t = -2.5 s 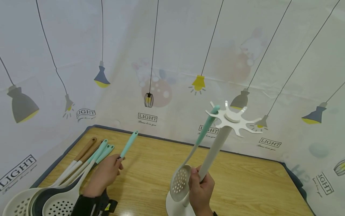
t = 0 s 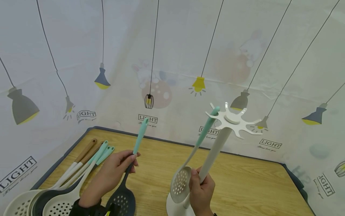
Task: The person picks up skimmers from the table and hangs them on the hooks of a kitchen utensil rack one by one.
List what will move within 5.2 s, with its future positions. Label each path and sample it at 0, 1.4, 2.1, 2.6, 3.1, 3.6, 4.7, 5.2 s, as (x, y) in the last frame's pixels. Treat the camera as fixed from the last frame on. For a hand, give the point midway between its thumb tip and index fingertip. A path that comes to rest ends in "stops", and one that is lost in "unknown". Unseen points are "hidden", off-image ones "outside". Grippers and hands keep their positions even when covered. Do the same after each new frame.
black skimmer with teal handle: (133, 157) (137, 156) (140, 157) (142, 157) (143, 157) (147, 156) (161, 152) (166, 150)
left hand: (140, 153) (145, 152) (147, 152) (149, 153) (150, 151) (153, 151) (165, 148) (171, 147)

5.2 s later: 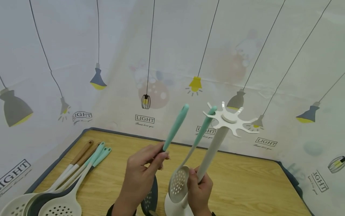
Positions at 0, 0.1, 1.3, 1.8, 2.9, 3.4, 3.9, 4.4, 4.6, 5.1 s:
black skimmer with teal handle: (164, 150) (165, 151) (175, 151) (180, 152) (184, 154) (188, 155) stops
left hand: (169, 147) (170, 147) (179, 147) (183, 149) (184, 153) (174, 154) (160, 163) (141, 171) (135, 172) (118, 170)

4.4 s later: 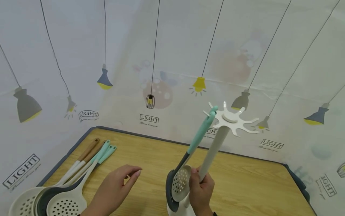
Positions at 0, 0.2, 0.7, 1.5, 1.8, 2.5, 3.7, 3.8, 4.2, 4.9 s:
white utensil rack: (212, 152) (213, 152) (212, 152) (211, 151) (211, 150) (211, 151) (212, 150) (213, 150) (216, 147) (215, 144)
left hand: (144, 169) (139, 170) (122, 167) (101, 165) (99, 166) (96, 166) (94, 168) stops

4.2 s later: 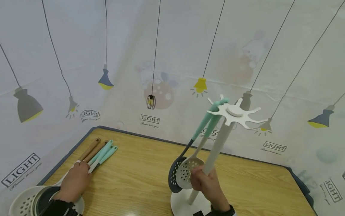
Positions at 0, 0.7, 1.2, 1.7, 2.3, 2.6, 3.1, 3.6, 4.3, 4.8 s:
white skimmer with teal handle: (95, 163) (96, 163) (96, 162) (96, 162) (96, 159) (101, 157) (114, 157) (131, 159) (150, 151) (163, 146)
left hand: (94, 169) (95, 170) (94, 169) (92, 167) (96, 160) (104, 161) (122, 154) (137, 155) (155, 148) (167, 144)
right hand: (196, 172) (194, 166) (192, 165) (194, 167) stops

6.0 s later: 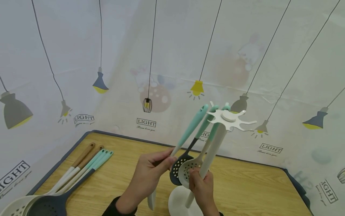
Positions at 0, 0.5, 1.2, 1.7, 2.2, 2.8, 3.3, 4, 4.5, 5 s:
white skimmer with teal handle: (175, 152) (176, 152) (182, 154) (187, 156) (185, 158) (186, 158) (192, 155) stops
left hand: (176, 150) (178, 151) (183, 154) (187, 158) (187, 161) (184, 162) (173, 157) (132, 151) (105, 154) (99, 160)

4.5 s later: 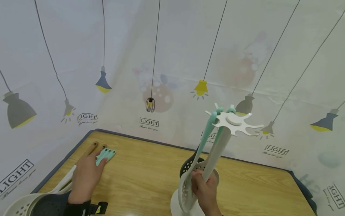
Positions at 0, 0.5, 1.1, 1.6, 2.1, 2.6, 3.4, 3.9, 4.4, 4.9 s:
white utensil rack: (216, 153) (216, 153) (216, 153) (216, 153) (215, 153) (215, 153) (215, 153) (215, 153) (213, 151) (218, 146)
black skimmer with teal handle: (99, 162) (93, 165) (95, 168) (94, 165) (95, 163) (97, 152) (112, 148) (115, 147) (116, 148) (116, 150)
left hand: (108, 153) (102, 159) (99, 168) (99, 165) (100, 162) (102, 149) (118, 142) (120, 143) (122, 144) (124, 146)
right hand: (195, 174) (195, 174) (195, 174) (195, 174) (195, 174) (195, 174) (191, 180) (199, 182) (196, 179) (198, 171)

